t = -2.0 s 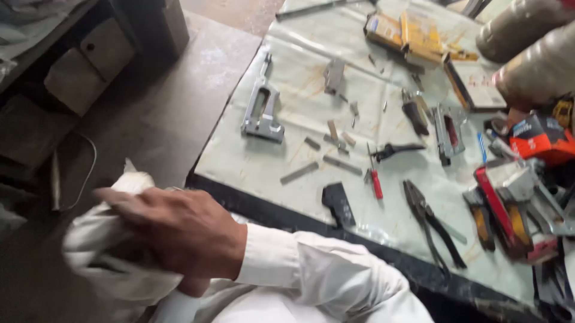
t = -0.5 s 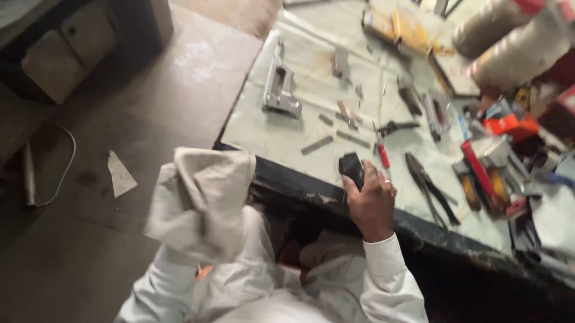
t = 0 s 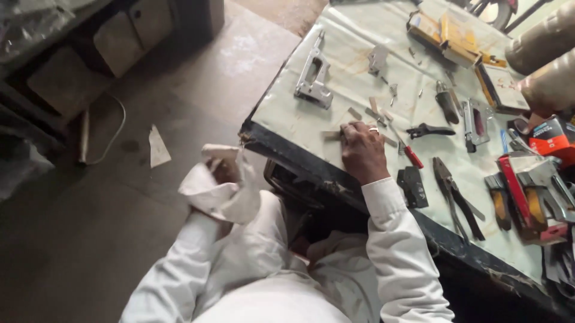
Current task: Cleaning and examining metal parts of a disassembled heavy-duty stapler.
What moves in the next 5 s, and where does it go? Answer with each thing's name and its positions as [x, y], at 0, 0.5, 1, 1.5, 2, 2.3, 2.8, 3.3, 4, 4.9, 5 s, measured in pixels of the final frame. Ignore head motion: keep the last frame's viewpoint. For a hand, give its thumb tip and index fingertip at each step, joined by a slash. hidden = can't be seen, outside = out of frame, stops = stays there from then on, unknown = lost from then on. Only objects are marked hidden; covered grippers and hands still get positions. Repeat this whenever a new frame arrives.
white cleaning rag: [220, 184] [194, 188] [251, 179] [213, 156] [260, 198] [273, 205] [267, 181] [254, 178] [282, 177] [268, 189] [266, 186]
flat metal strip: [334, 135] [329, 140] [249, 162] [257, 183] [281, 190] [297, 195] [320, 167] [348, 145] stops
flat metal strip: [388, 140] [388, 140] [388, 140] [388, 140] [388, 140] [388, 140] [388, 140] [376, 132] [311, 154] [282, 161] [279, 162]
left hand: [201, 171]/[205, 164] [165, 179]/[186, 178] [256, 196]/[257, 183] [201, 154]/[207, 150] [268, 205]/[258, 195] [275, 213]/[286, 200] [270, 183]/[272, 173] [243, 182]/[246, 161] [282, 186]/[286, 173] [277, 197]/[278, 183] [276, 199]/[276, 186]
right hand: [341, 139]/[342, 128] [340, 155]/[342, 147] [267, 183]/[262, 178] [266, 193]/[263, 195] [288, 188]/[287, 184] [303, 189]/[299, 195] [350, 166]/[343, 166] [389, 142]/[393, 139] [326, 164]/[324, 165] [289, 200]/[283, 201] [291, 202]/[286, 201]

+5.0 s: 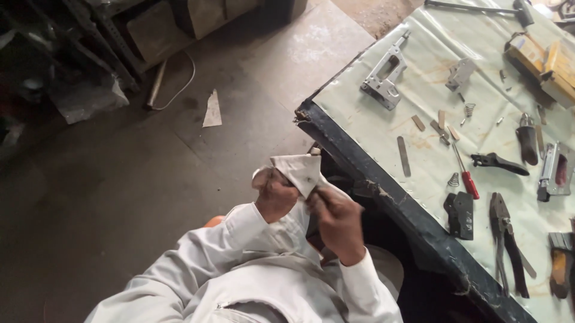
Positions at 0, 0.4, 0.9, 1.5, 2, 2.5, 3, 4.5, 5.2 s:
white cleaning rag: [296, 172] [302, 184] [296, 182] [303, 195] [292, 179] [292, 184] [296, 168] hidden hidden
flat metal strip: [315, 152] [335, 178] [338, 181] [346, 188] [335, 189] [325, 190] [378, 161] [372, 155] [372, 155]
chrome and maroon staple gun: [555, 169] [555, 169] [555, 169] [555, 169] [555, 169] [555, 169] [555, 169] [555, 169] outside
left hand: [304, 187]/[306, 174] [303, 191]/[303, 187] [302, 191]/[313, 184] [302, 196]/[315, 199] [307, 193]/[311, 194] [292, 182]/[302, 182] [292, 163]/[300, 163] unknown
right hand: [320, 194]/[314, 191] [345, 174]/[340, 177] [368, 177]/[361, 177] [348, 191]/[342, 183] [312, 205]/[305, 197] [328, 202]/[321, 201] [384, 174]/[381, 176] [509, 136]/[518, 138] [527, 144]/[539, 151]

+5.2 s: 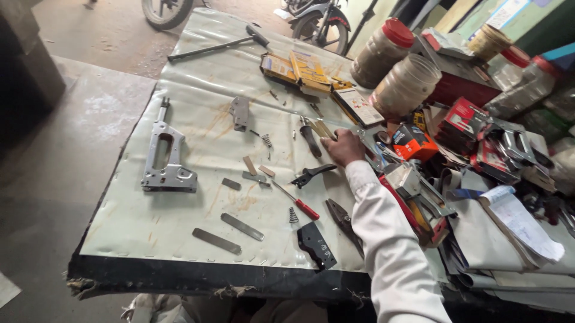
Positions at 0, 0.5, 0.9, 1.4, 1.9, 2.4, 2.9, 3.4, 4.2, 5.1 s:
flat metal strip: hidden hidden hidden [260, 229] [268, 238] [268, 238] [268, 238] [264, 235] [262, 236] hidden
flat metal strip: [323, 130] [315, 124] [315, 126] [258, 215] [266, 226] [271, 236] [271, 229] [265, 235] stops
chrome and maroon staple gun: [371, 151] [362, 152] [355, 153] [344, 155] stops
right hand: [323, 138]/[333, 137] [316, 132]/[319, 129] [324, 126]/[324, 127] [264, 231]/[266, 228] [279, 233]/[279, 234] [289, 247]/[286, 237] [277, 247]/[288, 231] [263, 259]/[269, 248] [267, 258]/[274, 253] outside

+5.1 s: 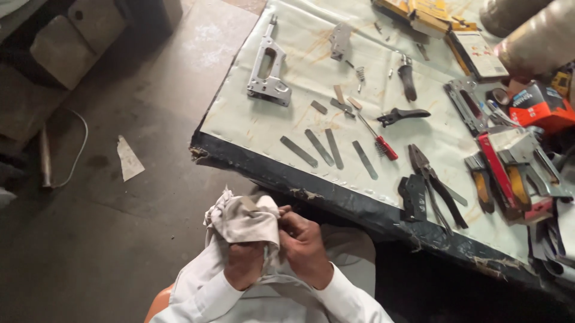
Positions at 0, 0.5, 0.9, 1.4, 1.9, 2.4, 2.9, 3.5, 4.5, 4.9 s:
white cleaning rag: [244, 220] [242, 218] [233, 208] [236, 221] [245, 227] [240, 216] [247, 208] [246, 213] [248, 208] [229, 211]
flat metal strip: hidden hidden hidden [265, 204] [355, 187] [349, 176] stops
flat metal strip: [365, 160] [365, 160] [365, 160] [365, 160] [365, 160] [355, 154] [313, 172] [262, 194] [277, 215] [357, 162]
left hand: [268, 232]/[272, 216] [262, 222]/[264, 209] [227, 195]/[241, 190] [255, 231]/[263, 228] [270, 238]/[273, 228] [246, 212]/[251, 201] [262, 214]/[261, 202] [260, 223]/[266, 221] [242, 193]/[247, 195] [224, 198]/[240, 189]
right hand: [274, 230]/[269, 223] [266, 232]/[266, 233] [260, 246]/[262, 248] [279, 228]/[279, 221] [355, 179]/[352, 184] [366, 166]/[373, 166] [274, 224]/[267, 212] [281, 235]/[278, 228] [297, 225]/[293, 229] [370, 179]/[372, 178]

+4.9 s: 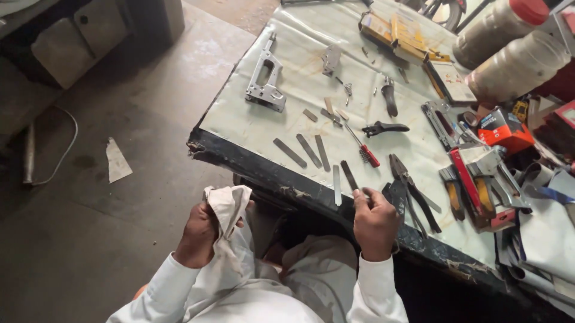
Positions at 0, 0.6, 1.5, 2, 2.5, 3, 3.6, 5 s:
white cleaning rag: [228, 215] [225, 207] [197, 213] [145, 283] hidden hidden hidden hidden
flat metal strip: [289, 153] [289, 153] [289, 153] [289, 153] [292, 158] [301, 159] [305, 165] [298, 163]
flat metal strip: [337, 185] [337, 185] [337, 185] [337, 185] [337, 185] [337, 185] [341, 177] [300, 161]
left hand: [225, 202]/[240, 196] [217, 233]/[218, 217] [193, 206]/[186, 194] outside [207, 212]/[206, 202] [287, 155]/[289, 155] [290, 163]/[292, 160] [284, 165]/[291, 126]
right hand: [362, 193]/[363, 193] [228, 205]/[223, 190] [195, 241]/[189, 236] [218, 267]/[204, 254] [306, 170]/[310, 168] [334, 178]/[338, 173] [344, 205]/[350, 199] [322, 183]/[317, 174]

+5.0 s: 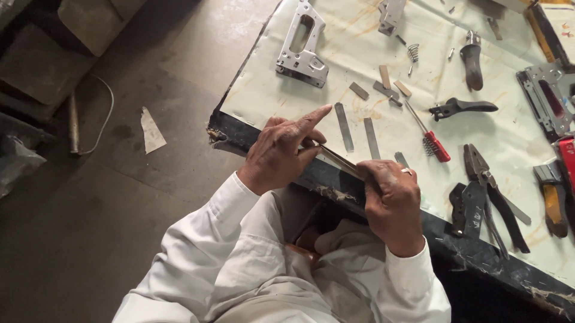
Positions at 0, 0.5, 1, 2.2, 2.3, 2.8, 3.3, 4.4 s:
flat metal strip: [340, 162] [347, 157] [345, 150] [374, 156] [368, 171] [343, 155] [342, 146] [352, 143]
left hand: [319, 153]/[330, 104] [318, 154]/[330, 105] [316, 157]/[327, 107] [318, 156]/[327, 110] stops
right hand: [368, 177]/[362, 165] [362, 177]/[364, 168] [362, 178]/[364, 169] [392, 186]/[396, 182] [394, 190]/[398, 185] [370, 176]/[373, 172] [363, 176]/[365, 169] [367, 179]/[368, 171]

